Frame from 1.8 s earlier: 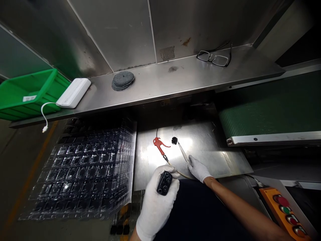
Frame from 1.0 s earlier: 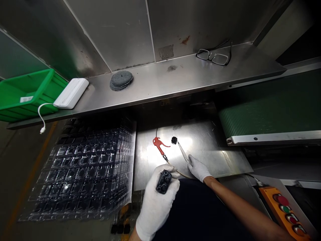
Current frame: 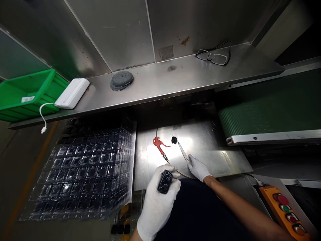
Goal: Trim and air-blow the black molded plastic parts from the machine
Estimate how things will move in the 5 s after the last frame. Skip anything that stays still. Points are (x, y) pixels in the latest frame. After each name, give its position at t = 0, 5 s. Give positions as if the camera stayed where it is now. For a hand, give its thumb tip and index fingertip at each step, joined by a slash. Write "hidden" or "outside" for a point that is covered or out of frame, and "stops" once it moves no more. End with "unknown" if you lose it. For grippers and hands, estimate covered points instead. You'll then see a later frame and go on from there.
black molded plastic part: (165, 181) (146, 165)
black molded plastic part: (175, 140) (171, 181)
left hand: (176, 180)/(174, 171) (181, 183)/(181, 168)
right hand: (189, 163)/(189, 155) (179, 142)/(175, 137)

